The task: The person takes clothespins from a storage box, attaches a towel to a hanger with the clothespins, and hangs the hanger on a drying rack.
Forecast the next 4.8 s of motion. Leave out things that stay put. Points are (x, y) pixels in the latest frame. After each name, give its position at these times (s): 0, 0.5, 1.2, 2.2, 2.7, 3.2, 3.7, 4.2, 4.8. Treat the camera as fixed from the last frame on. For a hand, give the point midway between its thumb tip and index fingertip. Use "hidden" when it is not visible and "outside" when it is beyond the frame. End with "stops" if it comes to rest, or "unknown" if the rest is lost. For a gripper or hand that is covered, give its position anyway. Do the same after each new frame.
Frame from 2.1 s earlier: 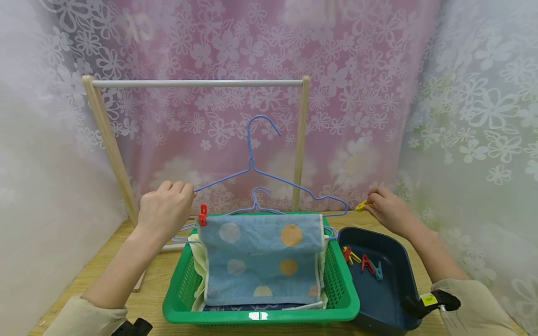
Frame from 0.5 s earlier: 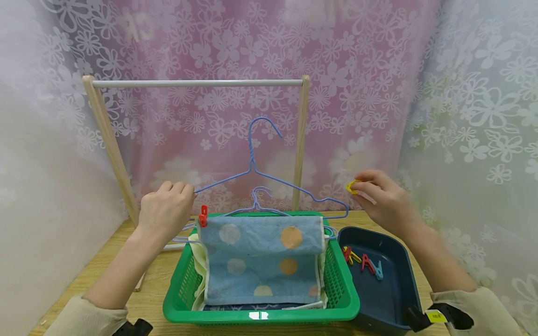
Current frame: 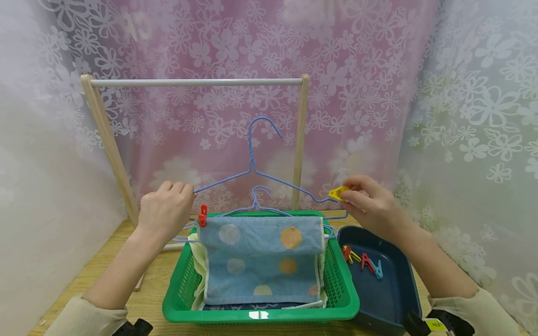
yellow clothespin: (338, 194) (321, 207) (315, 217) (313, 218) (314, 214) (312, 218) (314, 227) stops
right hand: (346, 202) (329, 218) (321, 226) (316, 220) (320, 216) (315, 219) (317, 228) (320, 230) (321, 235)

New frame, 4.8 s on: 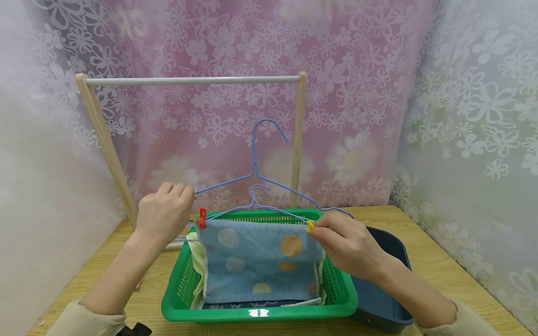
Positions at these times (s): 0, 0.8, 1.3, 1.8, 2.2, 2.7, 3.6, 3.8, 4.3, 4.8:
blue wire hanger: (255, 174) (255, 174) (253, 173) (249, 173) (249, 171) (249, 168) (236, 146) (227, 145) (203, 138) (186, 129)
light blue polka-dot towel: (261, 261) (261, 261) (261, 259) (260, 259) (260, 258) (260, 258) (249, 250) (242, 248) (226, 241) (211, 234)
red clothespin: (202, 218) (203, 215) (202, 214) (201, 213) (201, 213) (199, 214) (183, 201) (174, 201) (152, 198) (137, 194)
yellow clothespin: (310, 226) (311, 224) (308, 225) (308, 219) (308, 214) (308, 211) (301, 192) (293, 190) (271, 178) (254, 168)
left hand: (190, 199) (187, 198) (189, 194) (192, 195) (191, 195) (191, 195) (168, 179) (157, 179) (132, 178) (117, 174)
right hand: (319, 234) (319, 231) (316, 225) (313, 223) (310, 223) (314, 214) (351, 178) (346, 173) (314, 165) (302, 163)

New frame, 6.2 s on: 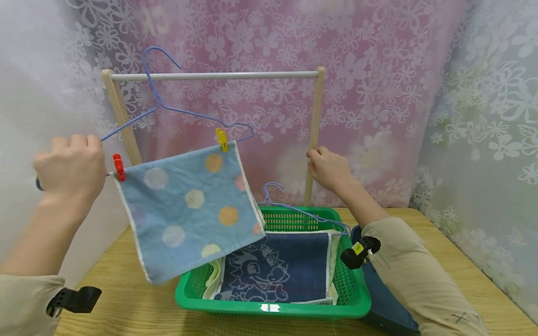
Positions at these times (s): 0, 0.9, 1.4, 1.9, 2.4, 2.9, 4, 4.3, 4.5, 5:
blue wire hanger: (160, 105) (134, 113) (128, 119) (125, 118) (127, 123) stops
light blue polka-dot towel: (189, 207) (162, 203) (155, 205) (152, 203) (148, 204) (150, 205) (144, 196) stops
red clothespin: (119, 168) (98, 173) (92, 180) (90, 178) (92, 182) (96, 184) (100, 185) stops
yellow clothespin: (222, 140) (190, 141) (181, 146) (176, 145) stops
left hand: (92, 153) (74, 160) (69, 167) (70, 167) (71, 170) (75, 174) (202, 193) (214, 204) (219, 211) (218, 216)
right hand: (314, 161) (315, 161) (314, 161) (315, 161) (314, 161) (314, 161) (339, 225) (347, 238) (346, 248) (347, 266)

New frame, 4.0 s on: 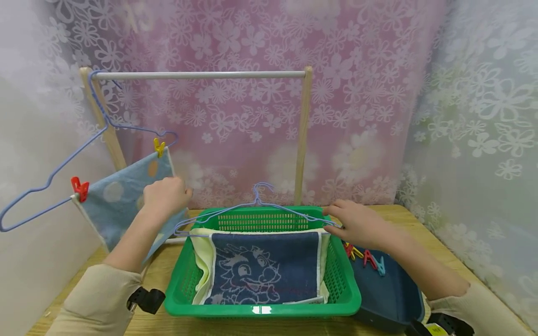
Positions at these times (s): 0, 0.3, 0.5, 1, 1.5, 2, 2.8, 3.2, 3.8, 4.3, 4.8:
blue wire hanger: (257, 203) (257, 203) (257, 203) (257, 203) (258, 202) (258, 201) (261, 186) (265, 178) (259, 164) (254, 152) (254, 145)
navy cartoon-print towel: (264, 268) (264, 268) (264, 268) (264, 268) (264, 268) (263, 270) (265, 270) (266, 268) (264, 264) (264, 258) (263, 255)
left hand: (190, 195) (202, 206) (208, 212) (207, 217) (208, 218) (207, 217) (207, 213) (207, 205) (196, 200) (188, 192) (185, 184)
right hand: (329, 223) (336, 236) (335, 246) (336, 263) (338, 264) (339, 264) (338, 261) (342, 259) (340, 257) (342, 257) (344, 254)

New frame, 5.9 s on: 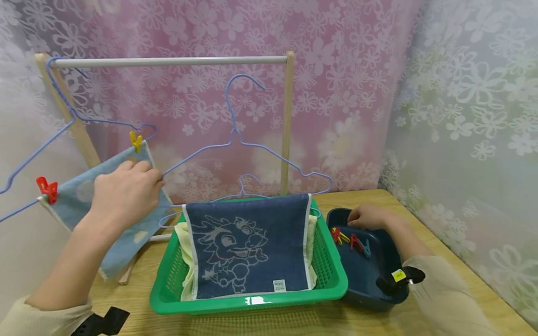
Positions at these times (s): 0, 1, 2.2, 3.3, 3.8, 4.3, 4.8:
right hand: (352, 226) (361, 235) (355, 238) (354, 232) (351, 221) (356, 206) (358, 194)

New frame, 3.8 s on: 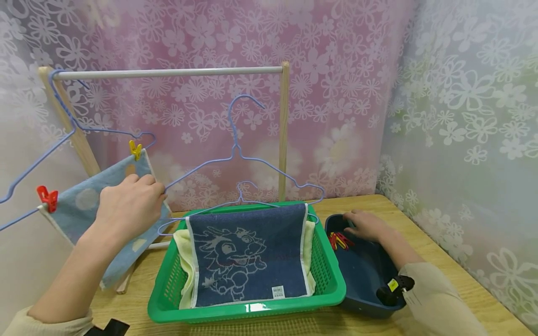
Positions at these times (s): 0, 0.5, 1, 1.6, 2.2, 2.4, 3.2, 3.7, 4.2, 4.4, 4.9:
teal clothespin: hidden hidden hidden (344, 183) (325, 185) (314, 191) (261, 198) hidden hidden hidden hidden
right hand: (348, 226) (353, 211) (355, 199) (347, 194) (331, 192) (321, 193) (269, 209) (248, 214) (228, 214) (219, 215) (208, 219)

